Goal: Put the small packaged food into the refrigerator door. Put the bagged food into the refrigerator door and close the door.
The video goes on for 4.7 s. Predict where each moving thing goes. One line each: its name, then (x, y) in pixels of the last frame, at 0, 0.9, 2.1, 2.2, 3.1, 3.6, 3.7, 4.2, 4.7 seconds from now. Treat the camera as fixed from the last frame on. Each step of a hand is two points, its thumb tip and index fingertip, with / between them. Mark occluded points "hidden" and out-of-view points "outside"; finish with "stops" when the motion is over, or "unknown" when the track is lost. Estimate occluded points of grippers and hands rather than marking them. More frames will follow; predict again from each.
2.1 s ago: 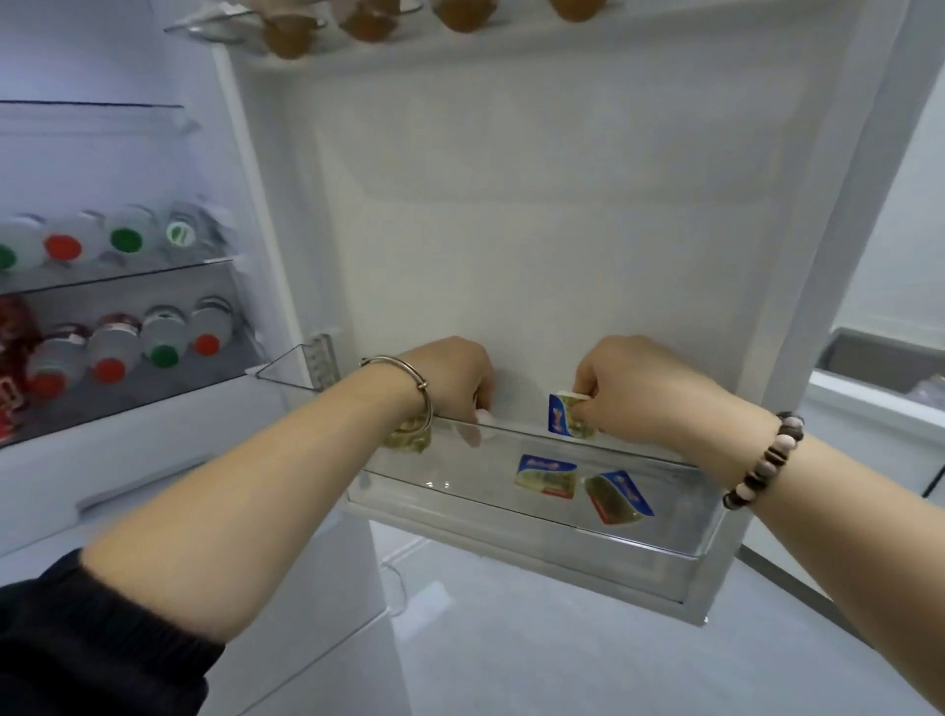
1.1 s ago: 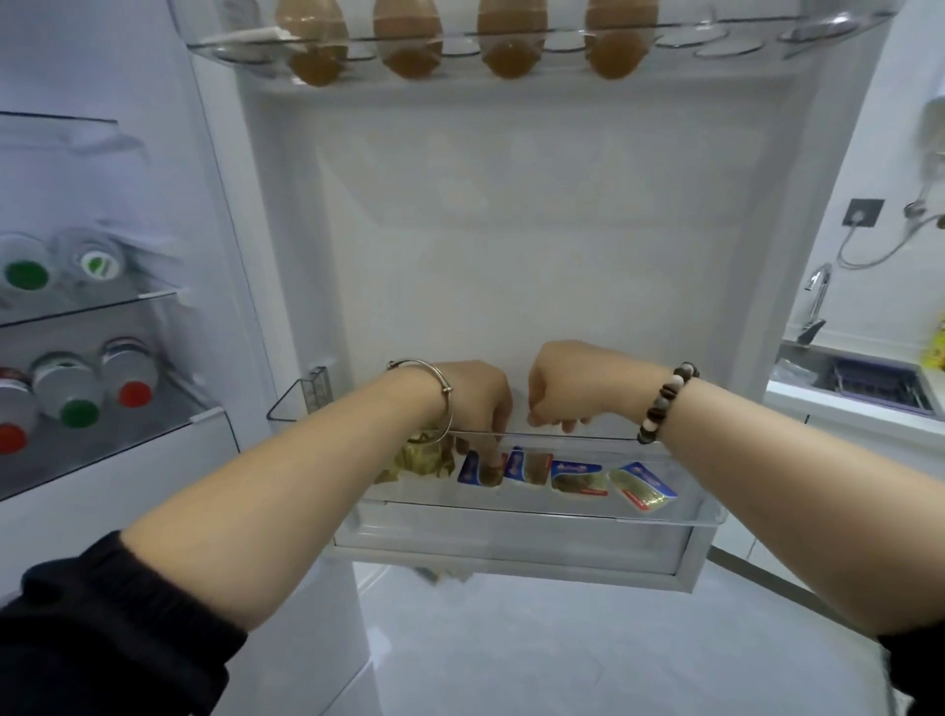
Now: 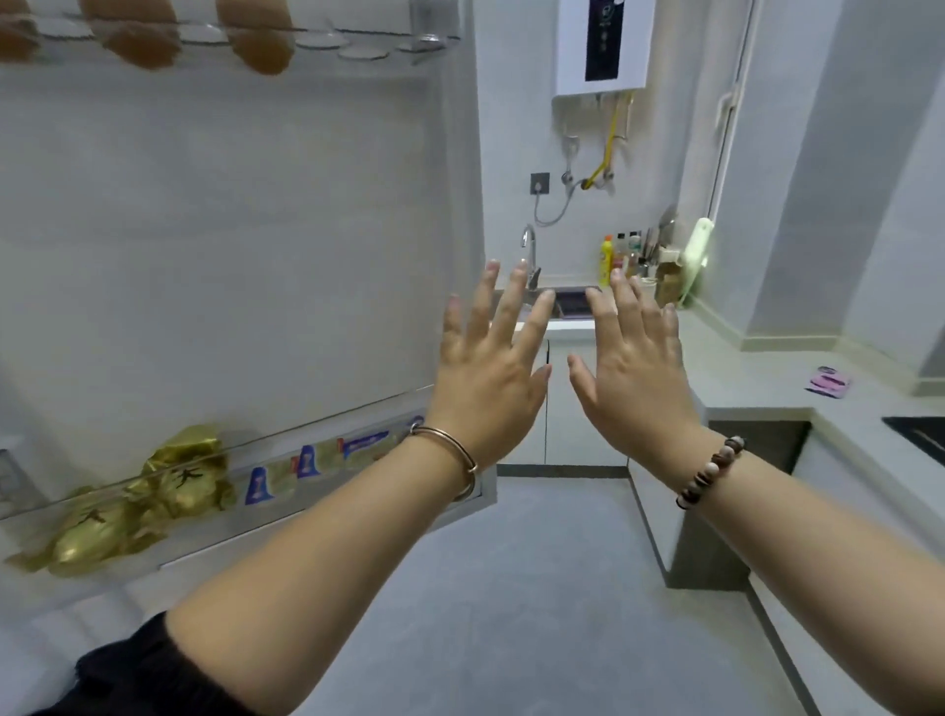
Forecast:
left hand: (543, 362)/(542, 291) outside outside outside outside outside outside outside outside
right hand: (571, 355)/(594, 289) outside outside outside outside outside outside outside outside

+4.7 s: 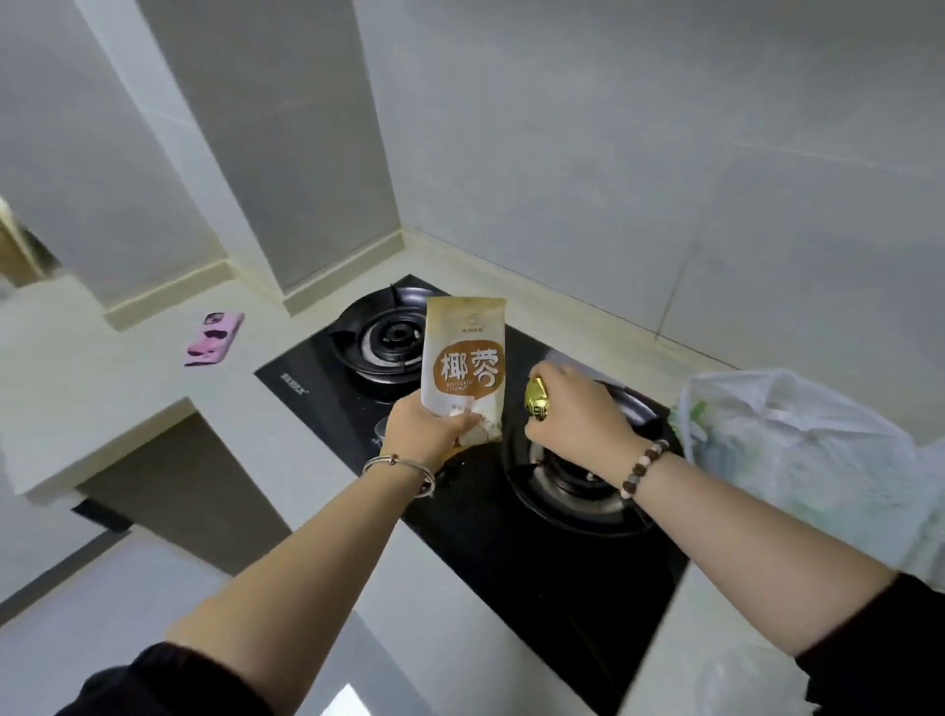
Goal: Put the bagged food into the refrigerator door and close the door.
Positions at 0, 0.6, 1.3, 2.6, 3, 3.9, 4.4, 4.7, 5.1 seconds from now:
bag of shredded coconut: (465, 368) outside hidden hidden hidden hidden hidden hidden hidden
gold foil-wrapped snack: (537, 397) outside hidden hidden hidden hidden hidden hidden hidden
left hand: (478, 412)/(461, 397) outside unknown
right hand: (526, 421)/(528, 375) outside unknown

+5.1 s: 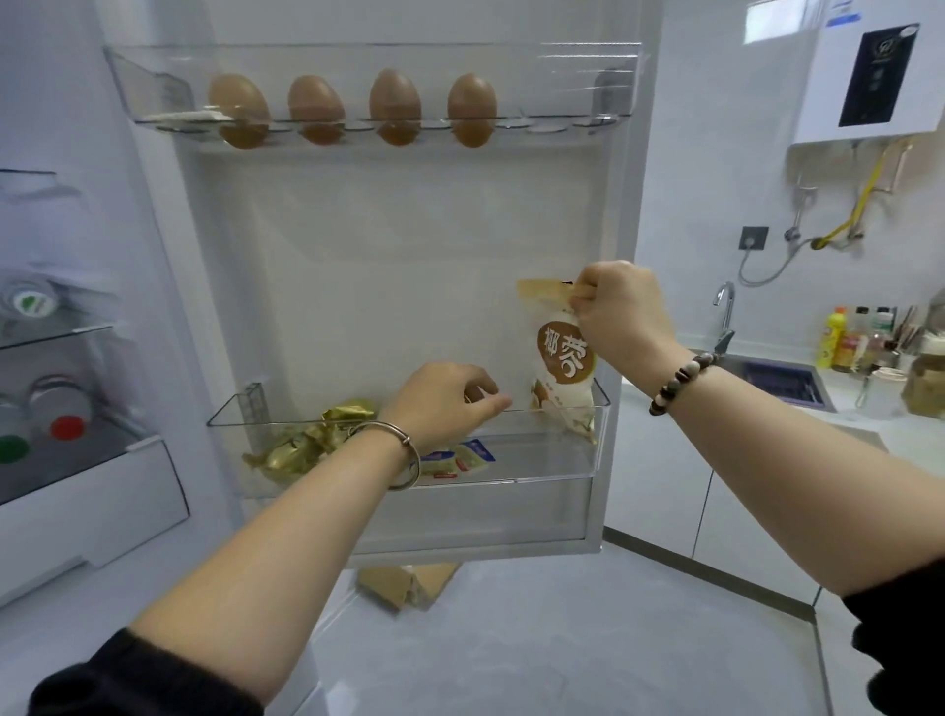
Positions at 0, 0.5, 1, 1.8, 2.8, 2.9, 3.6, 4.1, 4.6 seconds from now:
bag of shredded coconut: (563, 354) (534, 383) (534, 383) (534, 383) hidden hidden hidden hidden hidden
white refrigerator door: (413, 251) (413, 251) (413, 251) (444, 310) (59, 281) outside outside outside outside
left hand: (510, 391)/(496, 393) (512, 407)/(485, 420) (540, 410)/(531, 412) (516, 594)/(513, 577) outside unknown
right hand: (596, 296)/(577, 302) (578, 350)/(588, 360) (591, 402)/(590, 407) (678, 522)/(682, 408) outside/(301, 584) outside/(178, 607) outside outside outside

